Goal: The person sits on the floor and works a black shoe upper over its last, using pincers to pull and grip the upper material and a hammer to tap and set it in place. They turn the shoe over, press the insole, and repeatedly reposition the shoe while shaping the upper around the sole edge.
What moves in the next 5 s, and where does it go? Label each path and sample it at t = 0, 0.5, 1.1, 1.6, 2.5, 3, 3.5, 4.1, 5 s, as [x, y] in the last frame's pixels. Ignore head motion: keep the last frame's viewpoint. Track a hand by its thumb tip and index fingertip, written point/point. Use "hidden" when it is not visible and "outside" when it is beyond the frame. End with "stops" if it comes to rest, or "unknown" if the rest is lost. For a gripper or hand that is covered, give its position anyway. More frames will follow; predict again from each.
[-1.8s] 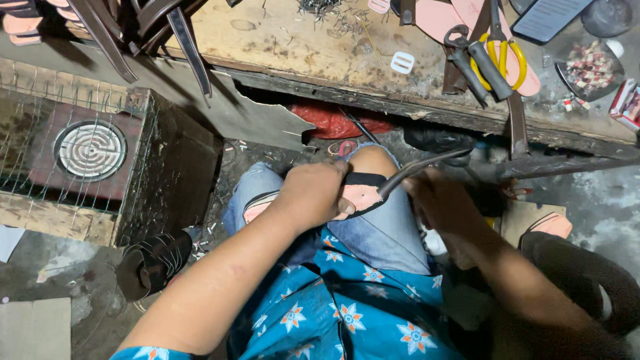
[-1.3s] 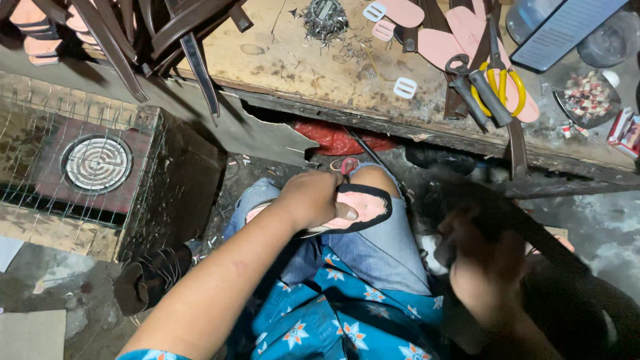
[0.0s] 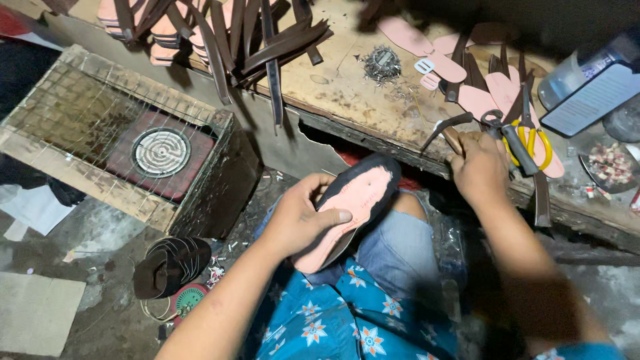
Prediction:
black shoe on a wooden last: [346, 212] [358, 217] [348, 246] [319, 239] [297, 220] [307, 223] [312, 222] [313, 221] [310, 241]
left hand: [349, 220]/[340, 189] [315, 198]/[340, 190] [338, 258]/[349, 226] [289, 204]/[318, 206] [304, 225]/[293, 165] [316, 225]/[310, 165] [320, 222]/[314, 166] [328, 241]/[312, 166] [312, 297]/[291, 206]
right hand: [448, 153]/[457, 128] [380, 255]/[381, 240] [388, 233]/[376, 233] [332, 276]/[346, 233] [326, 218]/[322, 193] [327, 213]/[327, 201] [337, 200]/[335, 188] [343, 205]/[341, 199] [344, 258]/[347, 247]

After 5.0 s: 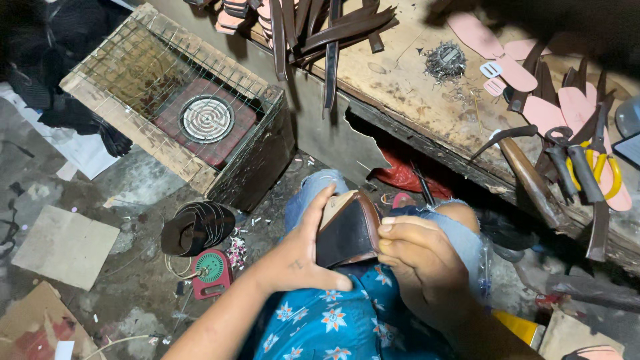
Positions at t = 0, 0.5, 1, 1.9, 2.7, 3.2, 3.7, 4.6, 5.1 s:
black shoe on a wooden last: [348, 230] [354, 209] [123, 194] [189, 132] [192, 133] [189, 130] [161, 188] [327, 203] [354, 218]
grey-handled metal pincers: [571, 164] [571, 164] [571, 164] hidden [569, 159] [492, 206] [413, 253] [373, 206] [398, 268]
left hand: [341, 285]/[331, 192] [316, 250]/[359, 226] [171, 205]/[136, 210] [189, 157]/[170, 155] [176, 148]/[165, 153] [183, 152]/[166, 148] [190, 190]/[148, 193] [342, 224]/[319, 146] [371, 242]/[352, 175]
right hand: [383, 252]/[389, 242] [406, 136]/[400, 131] [429, 207]/[437, 200] [432, 209]/[440, 207] [561, 179]/[594, 172] [559, 196]/[540, 185] [414, 247]/[396, 227] [341, 238]/[355, 202] [395, 293]/[376, 266]

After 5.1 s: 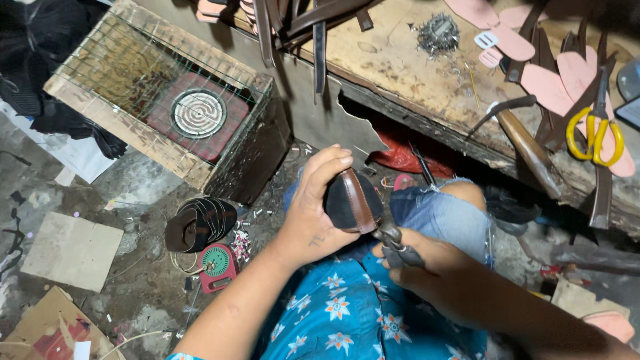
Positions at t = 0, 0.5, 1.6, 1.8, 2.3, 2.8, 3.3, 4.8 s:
black shoe on a wooden last: [351, 203] [382, 213] [356, 131] [355, 133] [363, 165] [374, 178] [391, 141] [372, 196]
grey-handled metal pincers: [398, 250] [424, 264] [386, 162] [384, 169] [398, 213] [433, 226] [417, 202] [438, 241]
left hand: [370, 226]/[346, 160] [404, 234]/[385, 177] [363, 149]/[347, 85] [365, 157]/[354, 91] [366, 195]/[371, 126] [370, 204]/[390, 139] [393, 162]/[394, 92] [424, 209]/[435, 172]
right hand: [397, 275]/[377, 250] [431, 291]/[422, 260] [363, 162]/[393, 117] [375, 182]/[395, 135] [399, 218]/[381, 213] [420, 231]/[415, 239] [405, 203]/[393, 183] [436, 234]/[425, 224]

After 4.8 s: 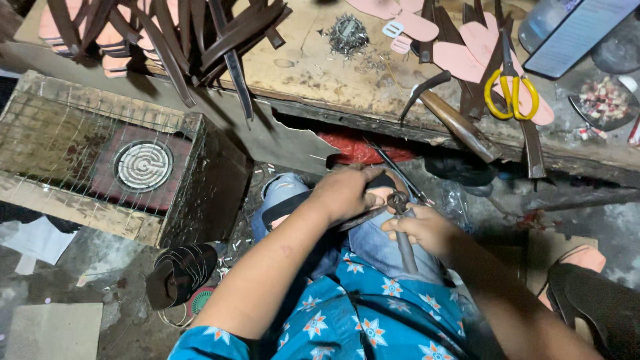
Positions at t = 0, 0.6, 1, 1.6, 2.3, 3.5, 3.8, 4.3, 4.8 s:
black shoe on a wooden last: [328, 203] [330, 207] [329, 201] [332, 203] [331, 201] [322, 229] [322, 225] [282, 226] [285, 228]
grey-handled metal pincers: [403, 228] [413, 227] [401, 238] [398, 236] [416, 258] hidden hidden hidden hidden
left hand: [378, 202]/[381, 164] [381, 208]/[383, 177] [383, 199]/[394, 174] [388, 199]/[396, 170] [374, 213]/[387, 170] [310, 230]/[327, 211] [327, 241]/[330, 211] [304, 234]/[271, 211] [251, 190]/[269, 191]
right hand: [398, 222]/[388, 215] [397, 227]/[405, 239] [398, 232]/[383, 229] [404, 226]/[376, 223] [403, 249]/[388, 246] [362, 213]/[358, 197] [350, 226]/[350, 192] [320, 225]/[306, 202] [311, 230]/[300, 195]

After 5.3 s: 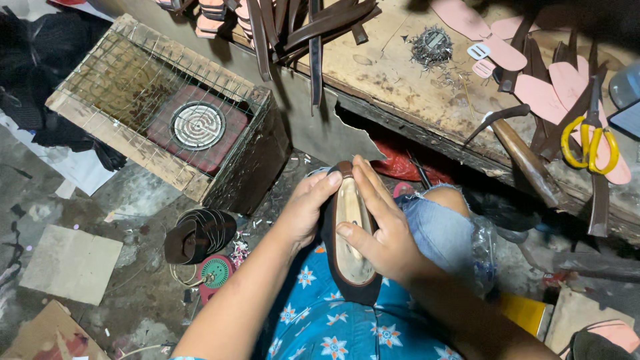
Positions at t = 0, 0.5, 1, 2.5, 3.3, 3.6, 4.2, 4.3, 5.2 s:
black shoe on a wooden last: [351, 232] [352, 237] [342, 240] [344, 242] [373, 224] [385, 228] [361, 204] [358, 204] [391, 198]
grey-handled metal pincers: hidden hidden hidden hidden hidden hidden [426, 284] [426, 284] [440, 287]
left hand: [337, 176]/[356, 183] [343, 185]/[359, 171] [325, 193]/[345, 181] [361, 224]/[342, 175] [363, 235]/[355, 211] [363, 199]/[349, 147] [347, 202]/[332, 180] [346, 205]/[333, 181] [351, 215]/[357, 198]
right hand: [343, 229]/[357, 167] [336, 238]/[348, 169] [324, 227]/[326, 185] [333, 207]/[329, 188] [401, 217]/[377, 201] [399, 193]/[365, 196] [361, 195]/[360, 183] [356, 192]/[357, 185] [428, 301]/[440, 298]

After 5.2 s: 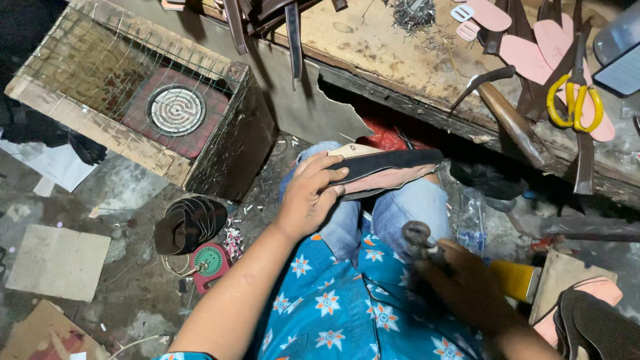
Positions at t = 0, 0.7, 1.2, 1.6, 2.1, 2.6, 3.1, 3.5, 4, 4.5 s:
black shoe on a wooden last: [378, 170] [376, 174] [376, 176] [371, 164] [376, 168] [378, 170] [377, 168] [377, 166] [357, 170] [379, 155]
grey-handled metal pincers: [430, 255] [375, 220] [367, 216] [359, 197] [357, 208] [358, 210] [357, 198] [353, 202] [437, 172] [424, 200]
left hand: [339, 190]/[344, 172] [335, 201]/[343, 186] [335, 205]/[343, 189] [328, 186]/[330, 164] [333, 196]/[336, 162] [343, 185]/[337, 159] [344, 190]/[338, 156] [339, 193]/[337, 154] [317, 174]/[299, 144] [382, 165]/[377, 124]
right hand: [419, 270]/[431, 267] [369, 234]/[370, 205] [364, 230]/[371, 207] [352, 201]/[361, 186] [361, 223]/[365, 207] [365, 229]/[368, 206] [358, 208]/[362, 190] [358, 214]/[361, 194] [418, 175]/[424, 154] [411, 212]/[417, 202]

